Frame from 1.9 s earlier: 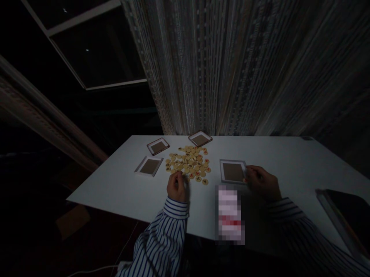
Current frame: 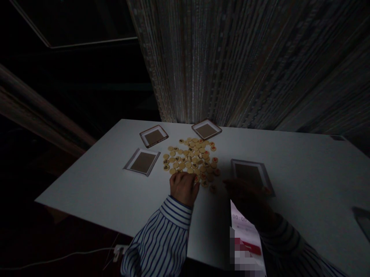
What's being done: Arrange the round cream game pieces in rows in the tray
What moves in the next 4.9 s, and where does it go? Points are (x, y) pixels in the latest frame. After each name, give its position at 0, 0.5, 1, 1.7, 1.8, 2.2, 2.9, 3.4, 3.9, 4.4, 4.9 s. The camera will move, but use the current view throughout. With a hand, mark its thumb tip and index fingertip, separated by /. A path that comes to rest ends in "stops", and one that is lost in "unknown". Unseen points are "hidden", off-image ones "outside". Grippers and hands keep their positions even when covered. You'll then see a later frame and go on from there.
round cream game piece with red character: (197, 179) (197, 179) (199, 179) (204, 183) (208, 185) (226, 192) (245, 189) (250, 178) (250, 176) (251, 175) (257, 179)
left hand: (197, 182)/(197, 176) (197, 181)/(197, 175) (200, 182)/(197, 175) (205, 188)/(201, 180) (210, 190)/(205, 182) (225, 196)/(227, 190) (244, 191)/(243, 183) (252, 180)/(251, 173) (255, 171)/(254, 162) (250, 175)/(250, 169) (254, 180)/(254, 173)
right hand: (229, 188)/(222, 185) (229, 188)/(222, 185) (230, 188)/(222, 183) (238, 189)/(231, 184) (242, 190)/(235, 185) (263, 193)/(255, 189) (276, 186)/(268, 180) (277, 184)/(271, 178) (276, 178)/(270, 172) (274, 180)/(269, 174) (270, 182)/(263, 177)

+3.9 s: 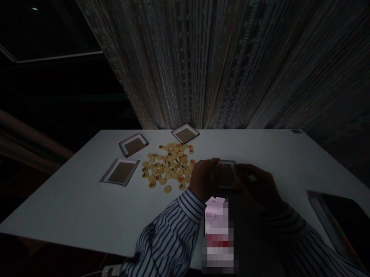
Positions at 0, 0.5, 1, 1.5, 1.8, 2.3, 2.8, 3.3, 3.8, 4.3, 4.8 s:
round cream game piece with red character: (218, 174) (219, 172) (225, 176) (227, 178) (228, 179) (229, 179) (229, 180) (230, 180) (233, 183) stops
left hand: (220, 169)/(220, 161) (219, 173)/(219, 168) (222, 177)/(222, 170) (227, 180)/(227, 174) (226, 180)/(224, 173) (226, 181)/(225, 175) (225, 177)/(225, 177) (222, 177)/(225, 175) (226, 178)/(227, 177) (230, 179)/(230, 184) (230, 180)/(229, 185)
right hand: (239, 173)/(235, 168) (239, 175)/(235, 170) (235, 177)/(230, 173) (232, 177)/(228, 174) (232, 178)/(227, 175) (231, 177)/(227, 175) (233, 179)/(226, 176) (233, 179)/(226, 176) (244, 170)/(240, 168) (247, 169)/(242, 168) (247, 170)/(242, 168)

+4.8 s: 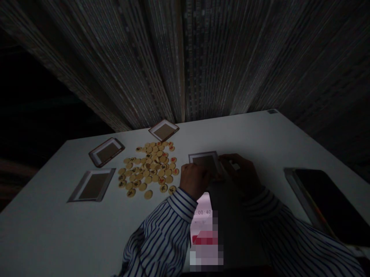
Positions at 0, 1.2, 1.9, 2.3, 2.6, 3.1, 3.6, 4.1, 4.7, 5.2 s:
right hand: (223, 160)/(219, 159) (223, 160)/(219, 159) (222, 160)/(218, 159) (223, 160)/(219, 159) (222, 160)/(219, 159) (224, 166)/(219, 164) (221, 174)/(217, 173) stops

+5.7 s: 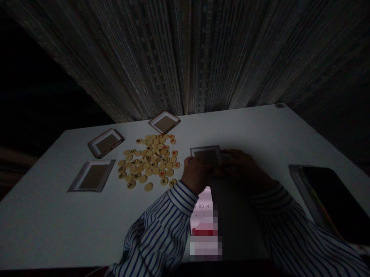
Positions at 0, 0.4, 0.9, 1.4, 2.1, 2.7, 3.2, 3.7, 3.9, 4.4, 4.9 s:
left hand: (211, 171)/(213, 174) (211, 171)/(213, 173) (211, 171)/(213, 173) (211, 171)/(213, 172) (179, 168)/(181, 169) (147, 189)/(151, 184) (137, 193)/(138, 184) (137, 190)/(141, 184) (140, 184)/(145, 178) (144, 187)/(150, 180) (144, 187)/(150, 179)
right hand: (223, 169)/(219, 167) (224, 168)/(220, 168) (224, 168)/(219, 167) (223, 168)/(220, 166) (227, 157)/(223, 154) (228, 156)/(225, 155) (216, 167)/(215, 163) (190, 174)/(191, 174) (179, 177)/(180, 174) (161, 178)/(168, 174) (157, 176)/(167, 172)

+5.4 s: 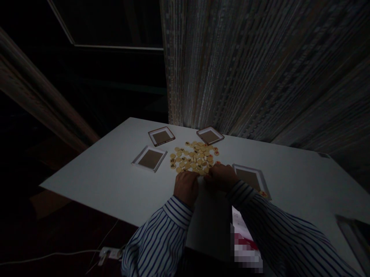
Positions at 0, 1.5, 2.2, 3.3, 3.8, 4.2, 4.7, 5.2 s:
round cream game piece with dark character: (210, 182) (238, 176) (249, 180) (250, 184) stops
left hand: (195, 180)/(199, 176) (216, 181)/(219, 178) (228, 181)/(231, 176) (247, 181)/(250, 180) (249, 182)/(251, 181) stops
right hand: (206, 176)/(211, 175) (241, 177)/(240, 179) (253, 181)/(252, 179) (258, 187)/(253, 181) (258, 187)/(253, 179) (259, 187)/(254, 177) (259, 186)/(253, 177) (257, 186)/(251, 179)

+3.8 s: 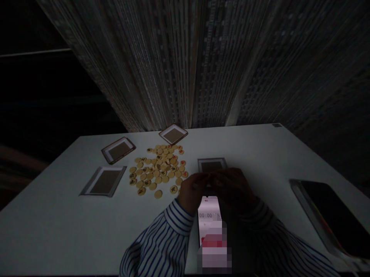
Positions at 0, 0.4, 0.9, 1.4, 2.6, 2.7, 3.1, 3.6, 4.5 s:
round cream game piece with dark character: (212, 178) (211, 178) (211, 178) (211, 177) (218, 173) (217, 173) (216, 173) (217, 173) (213, 178)
left hand: (206, 178)/(209, 175) (206, 176)/(210, 174) (207, 176)/(210, 175) (206, 177)/(209, 175) (198, 179)/(202, 173) stops
right hand: (213, 181)/(208, 174) (214, 181)/(208, 172) (214, 180)/(207, 173) (213, 180)/(207, 174) (218, 179)/(214, 174) (217, 179)/(214, 175) (216, 177)/(213, 174) (216, 178)/(214, 175) (213, 180)/(215, 182)

